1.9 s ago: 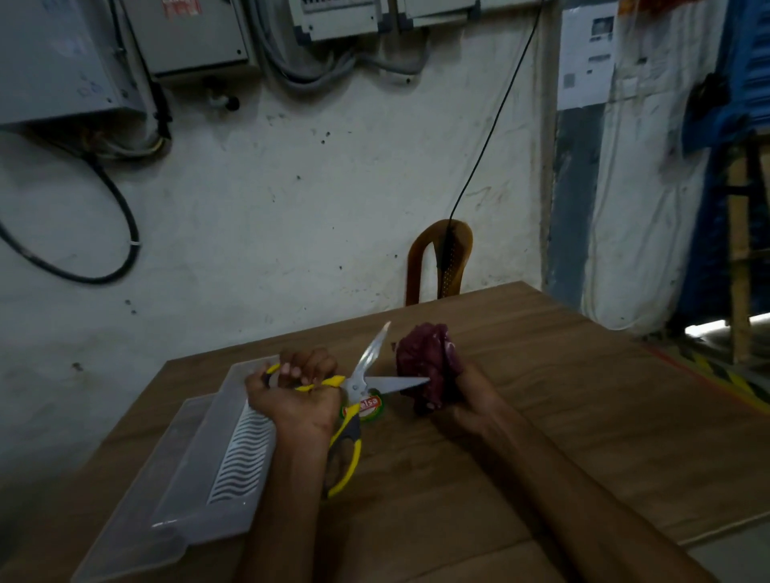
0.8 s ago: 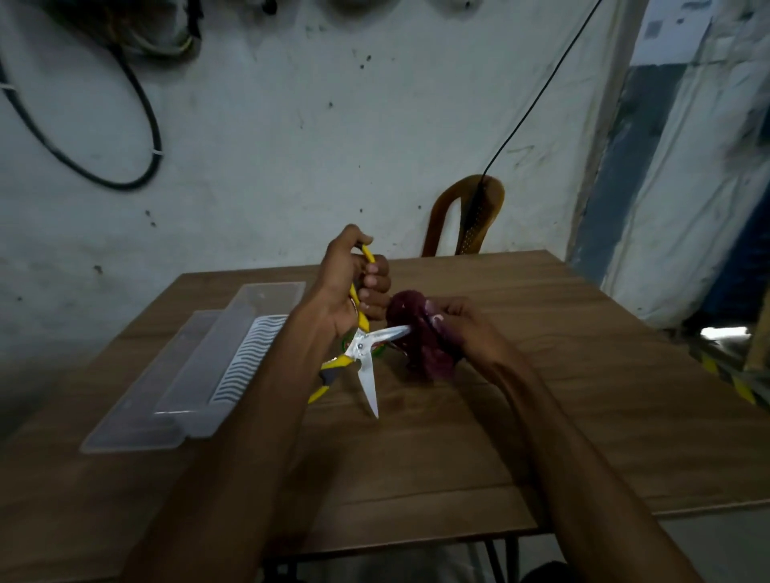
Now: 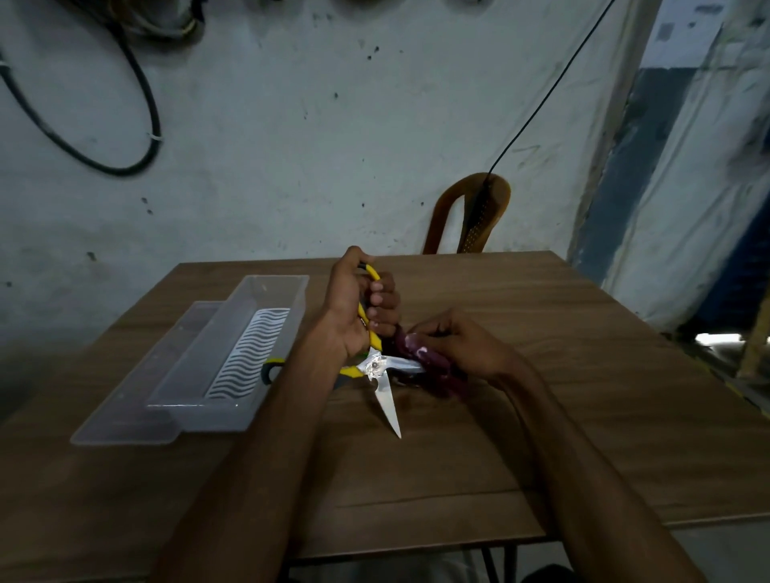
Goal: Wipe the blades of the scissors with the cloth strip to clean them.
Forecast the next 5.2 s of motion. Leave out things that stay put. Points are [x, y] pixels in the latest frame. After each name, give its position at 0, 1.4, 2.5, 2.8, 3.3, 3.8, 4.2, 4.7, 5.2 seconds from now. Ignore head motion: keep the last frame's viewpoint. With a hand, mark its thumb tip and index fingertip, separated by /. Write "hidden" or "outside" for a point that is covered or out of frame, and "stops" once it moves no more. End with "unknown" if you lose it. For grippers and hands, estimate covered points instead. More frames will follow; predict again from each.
yellow-handled scissors: [374, 364] [352, 346] [390, 346] [377, 334] [379, 341] [379, 338] [380, 339] [373, 342] [382, 341]
maroon cloth strip: [431, 364] [473, 325] [460, 314] [448, 301] [388, 316] [486, 310] [466, 315] [403, 318] [397, 317]
left hand: [378, 264]/[372, 289] [325, 246]/[325, 272] [337, 260]/[347, 286] [312, 264]/[327, 287] [318, 266]/[333, 289] [317, 269]/[331, 290] [318, 268]/[331, 289] [315, 266]/[327, 288] [322, 267]/[334, 291]
right hand: [407, 338]/[408, 358] [479, 302]/[465, 311] [465, 295]/[449, 296] [451, 283]/[453, 268] [401, 318]/[397, 301] [507, 287]/[507, 273] [478, 279]/[468, 275] [395, 316]/[393, 300] [398, 319]/[391, 301]

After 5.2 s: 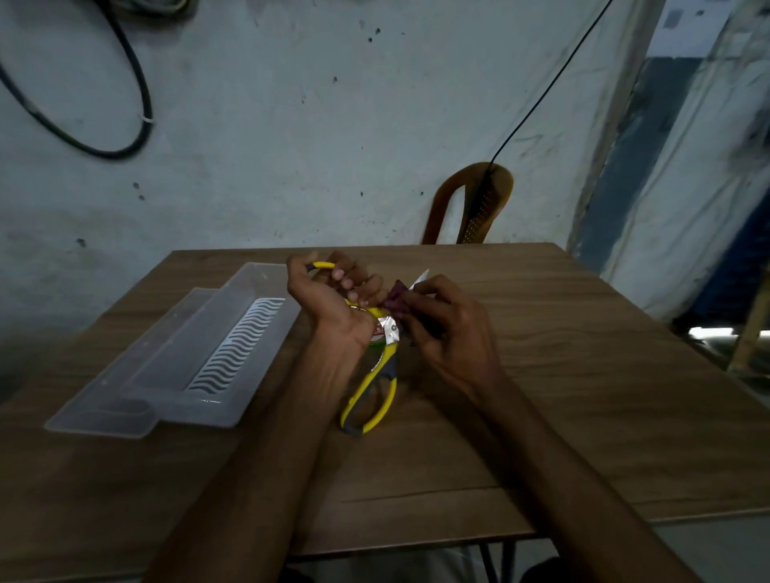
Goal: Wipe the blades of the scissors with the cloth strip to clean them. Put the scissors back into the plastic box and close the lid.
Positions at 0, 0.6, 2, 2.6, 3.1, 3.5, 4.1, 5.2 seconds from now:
yellow-handled scissors: [387, 332] [385, 327] [394, 331] [376, 290] [406, 240] [447, 253] [429, 269] hidden
maroon cloth strip: [405, 307] [461, 295] [433, 299] [436, 365] [475, 352] stops
left hand: [326, 255]/[339, 279] [319, 254]/[332, 278] [324, 256]/[341, 278] [280, 269]/[305, 274] [380, 269]/[352, 208] [448, 305]/[439, 240] [421, 285]/[418, 265] unknown
right hand: [405, 309]/[397, 291] [461, 271]/[476, 257] [424, 290]/[422, 271] [420, 299]/[425, 322] [434, 225]/[392, 254] [431, 252]/[405, 255] [427, 262]/[413, 265] unknown

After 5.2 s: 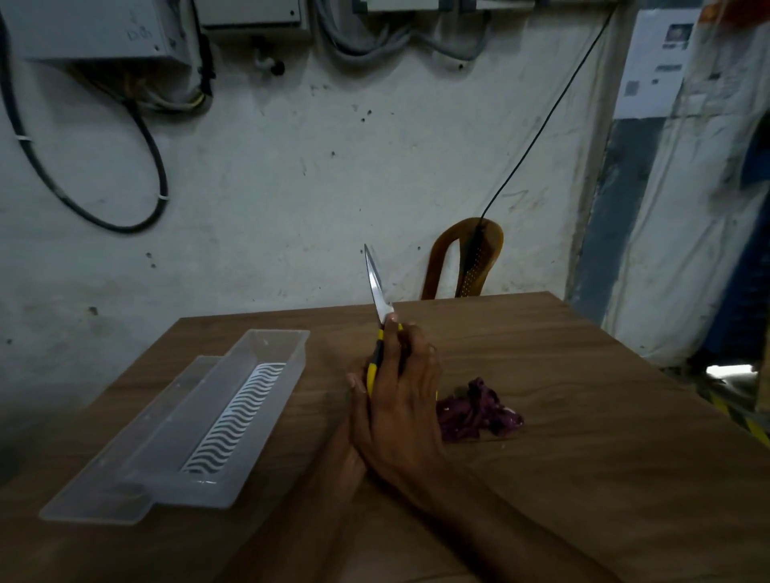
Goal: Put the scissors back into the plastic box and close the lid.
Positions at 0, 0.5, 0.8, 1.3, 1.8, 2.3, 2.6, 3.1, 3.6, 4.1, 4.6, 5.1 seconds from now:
yellow-handled scissors: hidden hidden [392, 324] [208, 369] [266, 423] [265, 414] stops
clear plastic box: [224, 417] [224, 417] [224, 417] [224, 417] [251, 412] [245, 420] [247, 420] [251, 410] [258, 398] [259, 415] [260, 423] [260, 423]
clear plastic lid: [131, 441] [131, 441] [131, 441] [131, 441] [131, 441] [158, 434] [140, 442] [162, 431] [160, 438] [139, 351] [238, 406] [261, 393]

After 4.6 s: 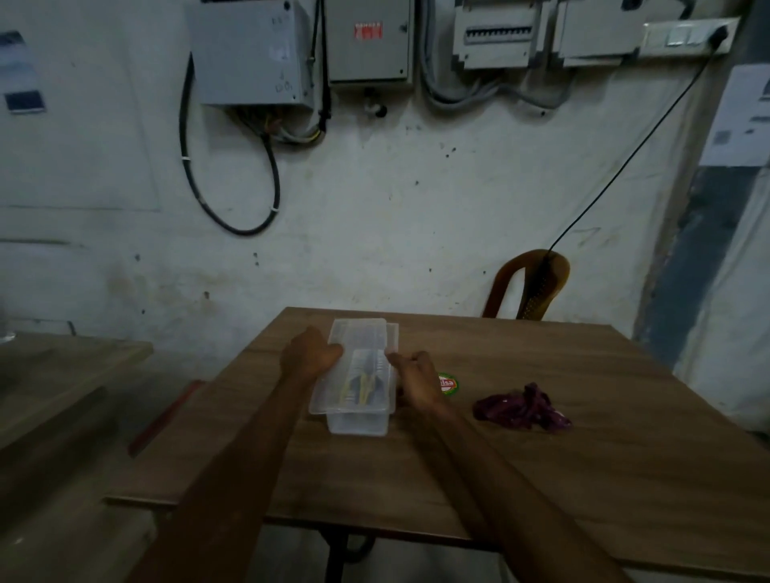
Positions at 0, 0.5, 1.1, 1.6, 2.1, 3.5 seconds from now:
clear plastic lid: [356, 367] [366, 362] [369, 367] [372, 365] [371, 367] [376, 363]
left hand: [340, 347]/[319, 349] [360, 346]/[345, 346] [368, 354]/[348, 349] [371, 354]/[356, 341] [374, 348]/[367, 331] [380, 353]/[374, 333]
right hand: [385, 353]/[398, 363] [386, 362]/[385, 364] [374, 377]/[383, 367] [379, 367]/[394, 347] [383, 351]/[396, 336] [391, 363]/[401, 349]

